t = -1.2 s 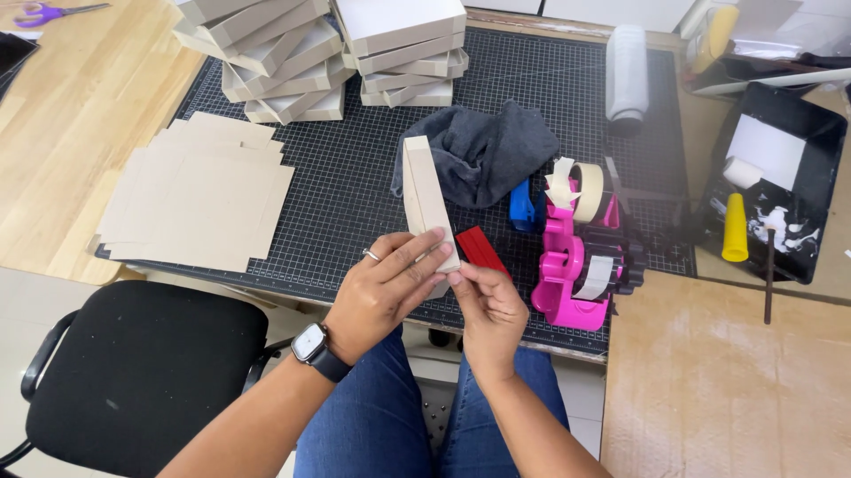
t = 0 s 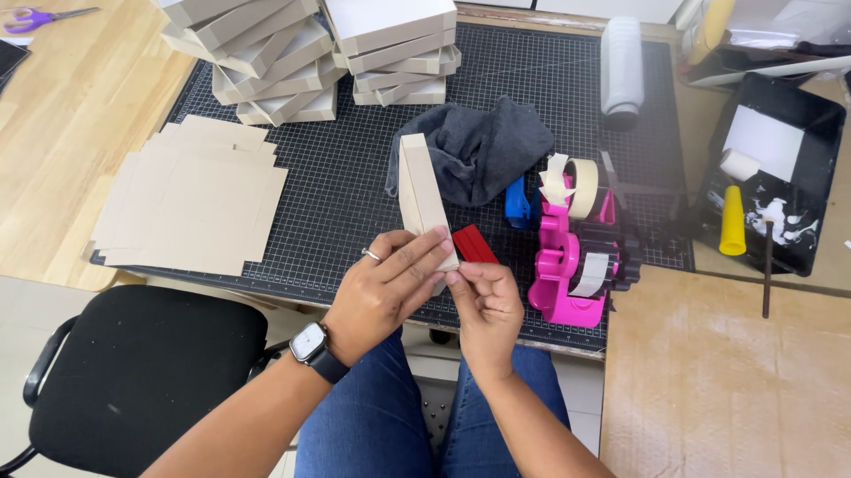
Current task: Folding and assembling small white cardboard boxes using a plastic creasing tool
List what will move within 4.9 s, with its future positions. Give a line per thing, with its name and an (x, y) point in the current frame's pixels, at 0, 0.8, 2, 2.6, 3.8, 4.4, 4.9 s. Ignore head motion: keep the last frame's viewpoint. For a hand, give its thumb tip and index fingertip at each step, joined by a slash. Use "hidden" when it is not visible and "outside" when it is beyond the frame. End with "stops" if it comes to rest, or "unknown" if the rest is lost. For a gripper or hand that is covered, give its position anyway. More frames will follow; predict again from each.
folded white cardboard box: (425, 208) (419, 210) (416, 210) (412, 212) (402, 210) stops
short strip of white tape: (592, 274) (592, 274) (592, 274) (586, 272) (427, 266) (420, 271) (420, 269)
left hand: (444, 269)/(455, 245) (438, 273)/(445, 246) (435, 272)/(443, 248) (435, 271)/(441, 249) (423, 270)/(427, 240) (421, 269)/(433, 254) (421, 273)/(429, 257)
right hand: (453, 277)/(464, 268) (447, 280)/(453, 265) (442, 288)/(449, 264) (604, 275)/(616, 272) (442, 269)/(479, 235) (437, 271)/(468, 240) (430, 278)/(431, 260)

